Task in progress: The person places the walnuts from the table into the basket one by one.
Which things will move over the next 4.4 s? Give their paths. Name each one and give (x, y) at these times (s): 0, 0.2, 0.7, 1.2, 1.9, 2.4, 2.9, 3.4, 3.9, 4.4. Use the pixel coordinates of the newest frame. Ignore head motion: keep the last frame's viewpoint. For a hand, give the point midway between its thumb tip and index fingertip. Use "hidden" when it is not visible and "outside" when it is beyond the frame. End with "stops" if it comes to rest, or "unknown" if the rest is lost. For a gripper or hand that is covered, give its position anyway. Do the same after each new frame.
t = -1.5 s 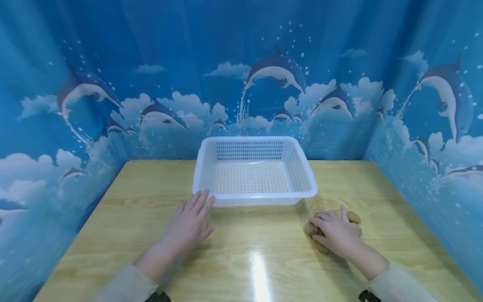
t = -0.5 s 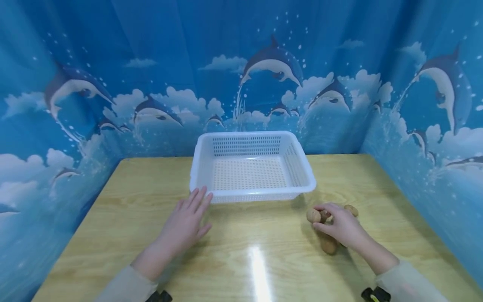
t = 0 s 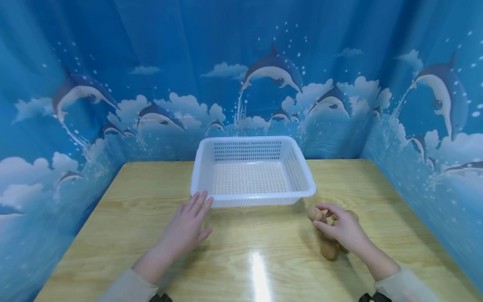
round light brown walnut: (315, 213) (316, 210) (309, 201) (305, 194) (295, 186) (296, 180) (286, 173) (282, 167) (275, 160) (271, 150)
right hand: (314, 215) (316, 211) (310, 201) (306, 194) (296, 185) (297, 180) (287, 173) (283, 166) (276, 158) (271, 148)

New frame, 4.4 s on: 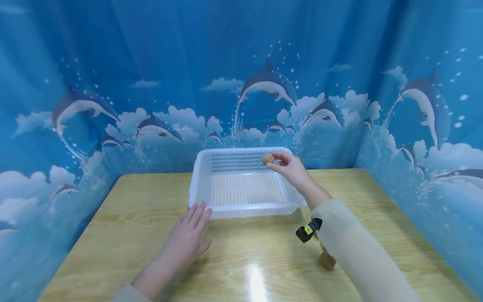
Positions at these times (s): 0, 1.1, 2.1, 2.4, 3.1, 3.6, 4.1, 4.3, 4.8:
round light brown walnut: (268, 159) (256, 140) (233, 152) (223, 169) (217, 178) stops
right hand: (268, 158) (255, 140) (232, 152) (221, 170) (215, 171) (248, 153) (279, 165) (291, 170) (313, 185)

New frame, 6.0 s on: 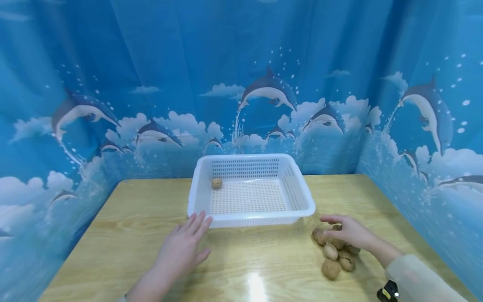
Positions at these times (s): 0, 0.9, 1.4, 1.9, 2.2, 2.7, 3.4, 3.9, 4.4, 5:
dark brown walnut: (319, 236) (318, 236) (323, 225) (335, 210) (329, 204) (314, 196) (302, 189) (292, 182) (284, 170) (268, 157)
right hand: (321, 225) (317, 235) (322, 225) (337, 209) (331, 203) (316, 195) (303, 188) (292, 180) (284, 169) (268, 155)

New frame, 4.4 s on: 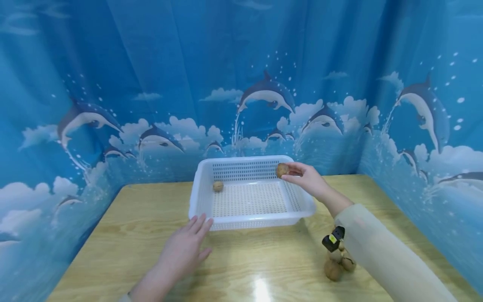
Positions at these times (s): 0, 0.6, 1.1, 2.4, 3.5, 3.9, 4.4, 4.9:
dark brown walnut: (283, 171) (266, 158) (254, 154) (235, 167) (227, 184) stops
right hand: (283, 170) (267, 157) (255, 152) (234, 168) (232, 167) (250, 155) (273, 166) (309, 180)

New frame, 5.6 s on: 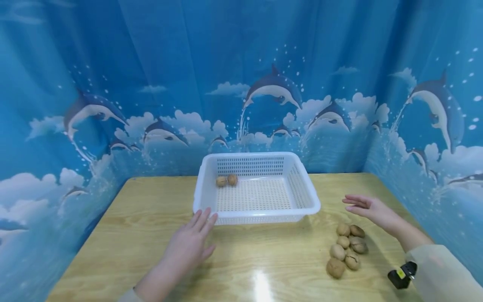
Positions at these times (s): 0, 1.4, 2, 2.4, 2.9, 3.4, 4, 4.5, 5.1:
small oval tan walnut: (357, 232) (357, 227) (354, 216) (349, 206) (340, 200) (321, 192) (308, 177) (300, 170) (292, 162)
right hand: (346, 201) (354, 225) (352, 212) (348, 204) (339, 197) (321, 190) (306, 177) unknown

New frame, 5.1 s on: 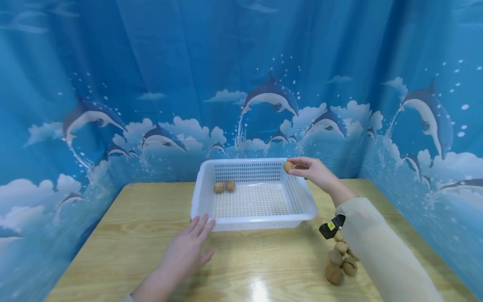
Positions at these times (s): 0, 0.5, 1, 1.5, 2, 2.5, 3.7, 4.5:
small oval tan walnut: (289, 167) (272, 159) (262, 156) (258, 171) (250, 182) (243, 182) stops
right hand: (287, 165) (271, 158) (261, 155) (256, 169) (248, 183) (241, 182) (286, 159) (315, 204)

